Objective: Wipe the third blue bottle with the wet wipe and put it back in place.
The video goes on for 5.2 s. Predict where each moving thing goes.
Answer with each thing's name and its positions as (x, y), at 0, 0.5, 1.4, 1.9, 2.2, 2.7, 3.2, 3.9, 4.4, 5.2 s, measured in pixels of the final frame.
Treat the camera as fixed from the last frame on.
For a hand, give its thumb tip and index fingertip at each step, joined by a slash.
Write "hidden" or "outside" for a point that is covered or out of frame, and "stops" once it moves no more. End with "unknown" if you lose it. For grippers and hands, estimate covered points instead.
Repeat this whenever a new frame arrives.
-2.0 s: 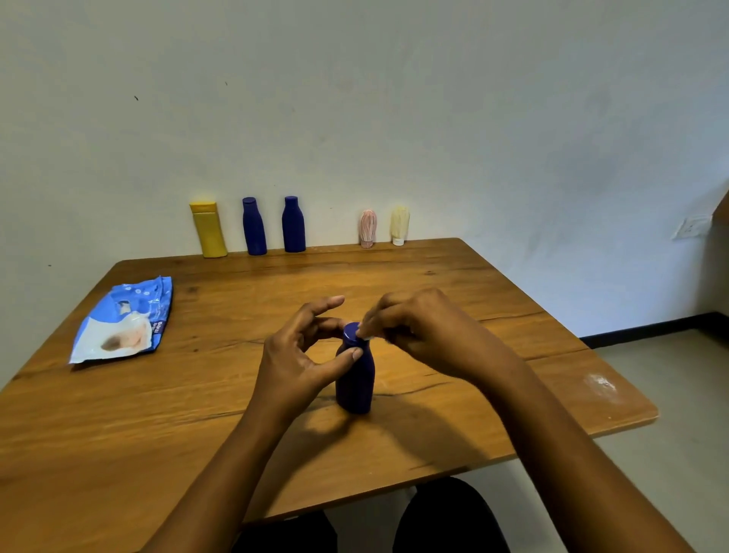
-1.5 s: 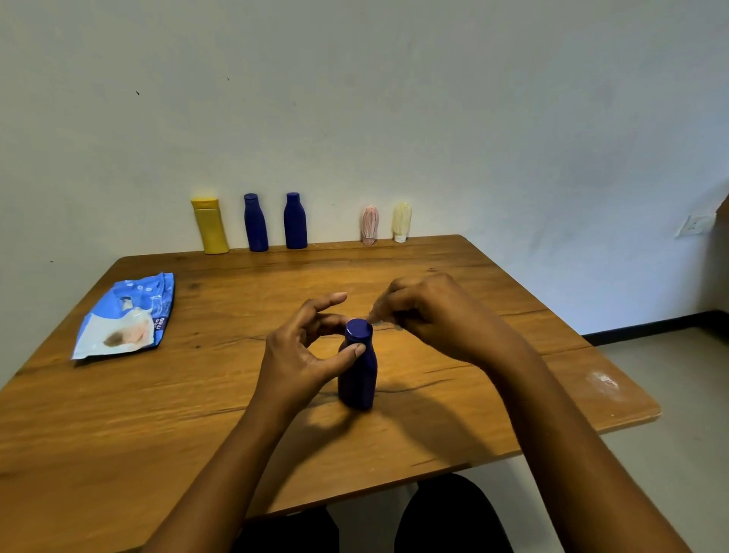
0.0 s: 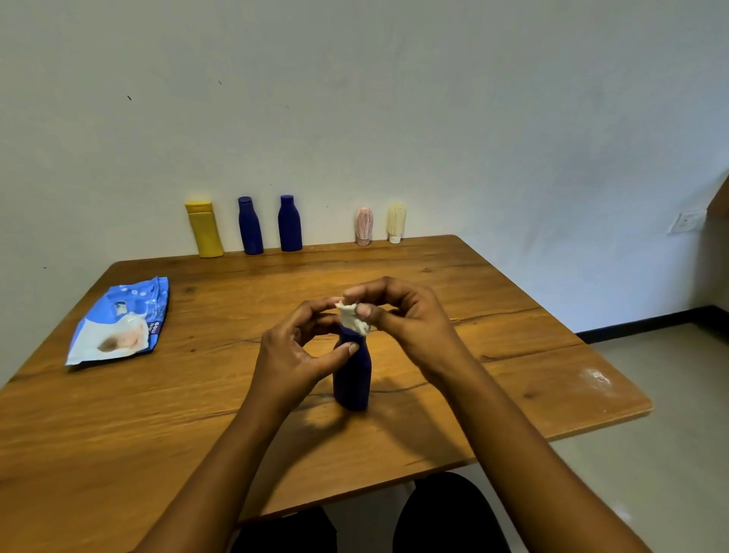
blue bottle: (352, 373) (353, 371) (346, 372) (348, 372) (348, 372) (329, 365) (313, 377) (347, 345) (348, 335) (338, 334)
crumpled white wet wipe: (353, 318) (375, 318) (366, 296) (385, 291) (366, 296) (386, 307) (381, 342) (380, 322) (389, 300) (380, 327)
left hand: (359, 349)/(341, 299) (354, 349)/(342, 299) (339, 352)/(327, 298) (342, 353)/(328, 297) (340, 353)/(326, 295) (305, 344)/(291, 293) (262, 387)/(272, 342) (364, 364)/(360, 320) (369, 357)/(361, 306) (360, 357)/(350, 302)
right hand: (358, 305)/(347, 295) (381, 318)/(369, 310) (372, 295)/(364, 284) (386, 289)/(383, 275) (363, 298)/(360, 273) (384, 310)/(387, 286) (380, 346)/(382, 330) (384, 325)/(380, 310) (395, 306)/(387, 292) (390, 332)/(375, 318)

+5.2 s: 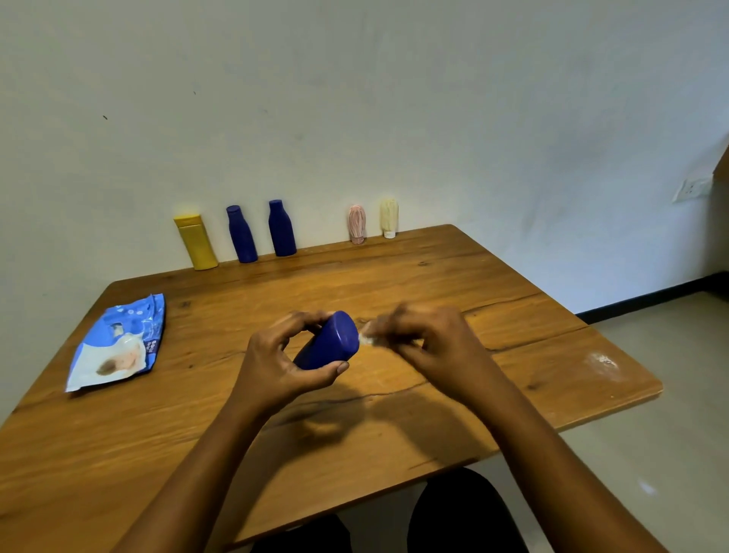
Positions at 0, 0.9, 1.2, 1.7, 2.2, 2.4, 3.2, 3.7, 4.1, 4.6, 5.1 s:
blue bottle: (325, 344) (324, 345) (323, 347) (325, 355) (317, 341) (319, 344) (313, 227) (315, 220) (315, 220) (317, 226) (317, 226)
crumpled white wet wipe: (368, 334) (343, 314) (356, 340) (367, 306) (372, 328) (340, 313) (400, 269) (390, 257) (390, 257) (388, 259) (343, 228)
left hand: (349, 367)/(335, 311) (349, 362)/(335, 308) (350, 367)/(338, 314) (352, 376)/(342, 323) (342, 365)/(330, 306) (345, 365)/(332, 307) (314, 250)/(341, 244) (314, 238)/(331, 239) (313, 236)/(332, 237) (297, 262)/(308, 242) (296, 188)/(318, 184)
right hand: (378, 338)/(361, 325) (346, 309)/(340, 299) (366, 347)/(354, 335) (375, 320)/(365, 306) (382, 331)/(368, 310) (354, 329)/(336, 305) (406, 272)/(402, 265) (398, 260)/(390, 260) (397, 262)/(390, 260) (386, 262)/(389, 257) (348, 228)/(346, 217)

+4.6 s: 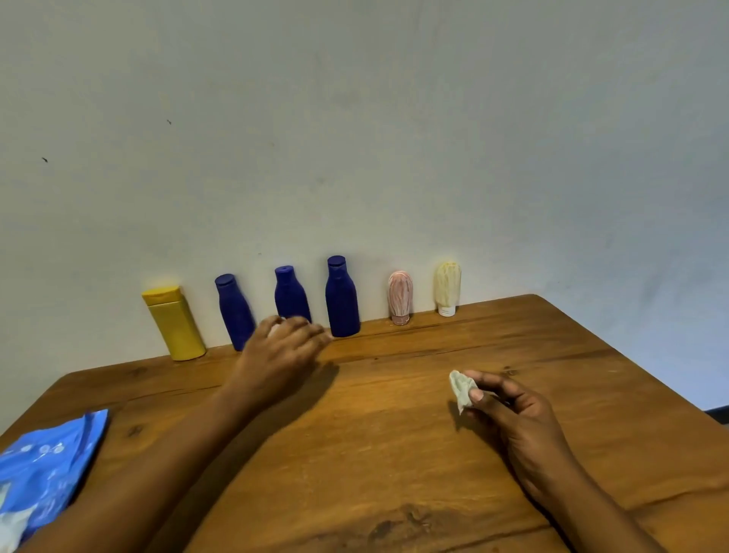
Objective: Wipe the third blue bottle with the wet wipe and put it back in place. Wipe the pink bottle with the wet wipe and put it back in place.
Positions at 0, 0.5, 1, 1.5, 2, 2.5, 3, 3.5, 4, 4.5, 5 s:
crumpled white wet wipe: (461, 389) (381, 314) (333, 267) (343, 288) (434, 355) (446, 347) (491, 329) (493, 330) (496, 328) (581, 472) outside
small pink bottle: (400, 296) (400, 296) (400, 296) (400, 296) (400, 296) (400, 296) (400, 296) (402, 295) (410, 307) outside outside
left hand: (309, 364)/(325, 335) (314, 250)/(346, 243) (305, 247)/(342, 247) (303, 245)/(342, 247) (333, 260)/(340, 250) (328, 259)/(339, 249) (395, 274)/(398, 255) (420, 309)/(383, 309) (426, 327)/(394, 317) outside/(349, 542) outside
right hand: (460, 399)/(461, 380) (388, 315)/(386, 296) (335, 271)/(331, 261) (348, 283)/(347, 273) (439, 357)/(435, 342) (450, 349)/(449, 334) (495, 332)/(496, 319) (498, 330)/(502, 317) (500, 329)/(505, 317) (582, 478)/(587, 454) outside

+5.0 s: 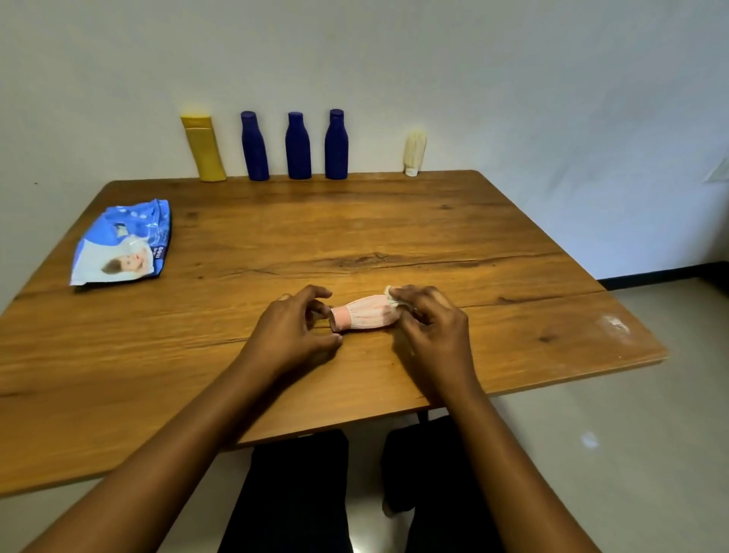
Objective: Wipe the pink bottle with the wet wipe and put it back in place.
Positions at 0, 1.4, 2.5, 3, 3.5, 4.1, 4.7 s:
crumpled white wet wipe: (394, 296) (395, 286) (330, 306) (375, 295) hidden hidden (385, 303)
small pink bottle: (364, 314) (366, 311) (379, 303) (361, 312) stops
left hand: (344, 338)/(333, 287) (344, 334)/(338, 311) stops
right hand: (399, 311)/(391, 287) (401, 295)/(397, 282) (333, 326)/(323, 310) (380, 300)/(372, 290) (391, 287)/(380, 281) (378, 297)/(370, 284) (389, 304)/(380, 286)

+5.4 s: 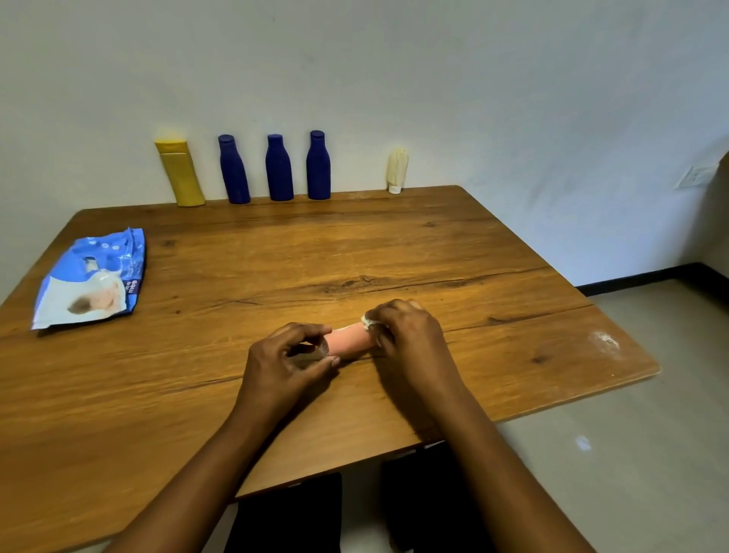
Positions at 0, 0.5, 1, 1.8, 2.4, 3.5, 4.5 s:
crumpled white wet wipe: (369, 322) (386, 330) (361, 323) (361, 332) (390, 343) (360, 349) (352, 345)
small pink bottle: (352, 340) (354, 338) (349, 339) (350, 343) (359, 347) (349, 362) (345, 360)
left hand: (335, 363)/(331, 326) (333, 364)/(328, 327) (330, 355)/(324, 334) (339, 365)/(326, 310) (329, 364)/(336, 325) (337, 382)/(330, 355) (335, 386)/(329, 354)
right hand: (376, 324)/(365, 306) (391, 322)/(384, 309) (372, 331)/(362, 311) (368, 331)/(359, 311) (397, 331)/(387, 318) (367, 349)/(358, 332) (356, 343)/(348, 329)

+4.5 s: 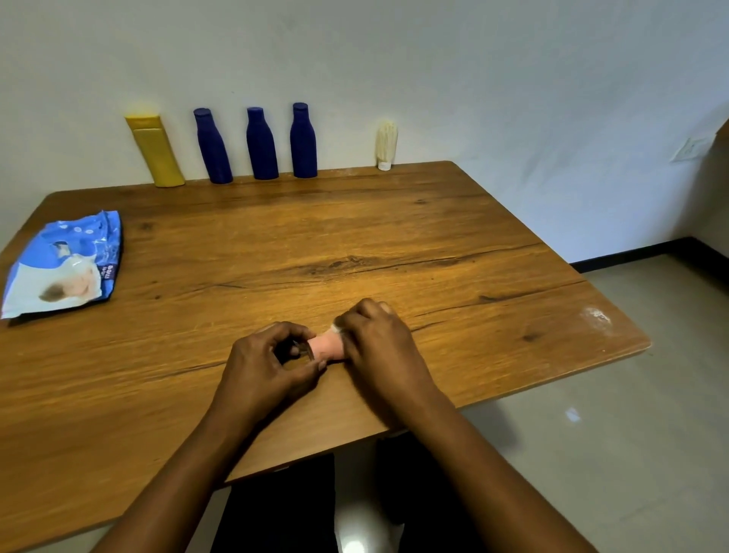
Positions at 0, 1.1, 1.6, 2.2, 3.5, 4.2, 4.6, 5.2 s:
crumpled white wet wipe: (338, 327) (324, 331) (373, 324) (369, 329) (380, 327) (393, 302) (352, 319) hidden
small pink bottle: (331, 343) (321, 344) (345, 336) (343, 338) (347, 337) (352, 314) (356, 296) (360, 293)
left hand: (322, 370)/(315, 338) (322, 364)/(314, 336) (327, 355)/(314, 329) (326, 363)/(323, 321) (329, 365)/(323, 327) (323, 333)/(317, 322) (333, 320)/(342, 326) (332, 311)/(323, 303)
right hand: (343, 326)/(334, 312) (331, 329)/(324, 316) (377, 326)/(374, 314) (369, 307)/(365, 294) (388, 311)/(380, 297) (402, 294)/(396, 284) (360, 323)/(355, 298) (388, 282)/(377, 270)

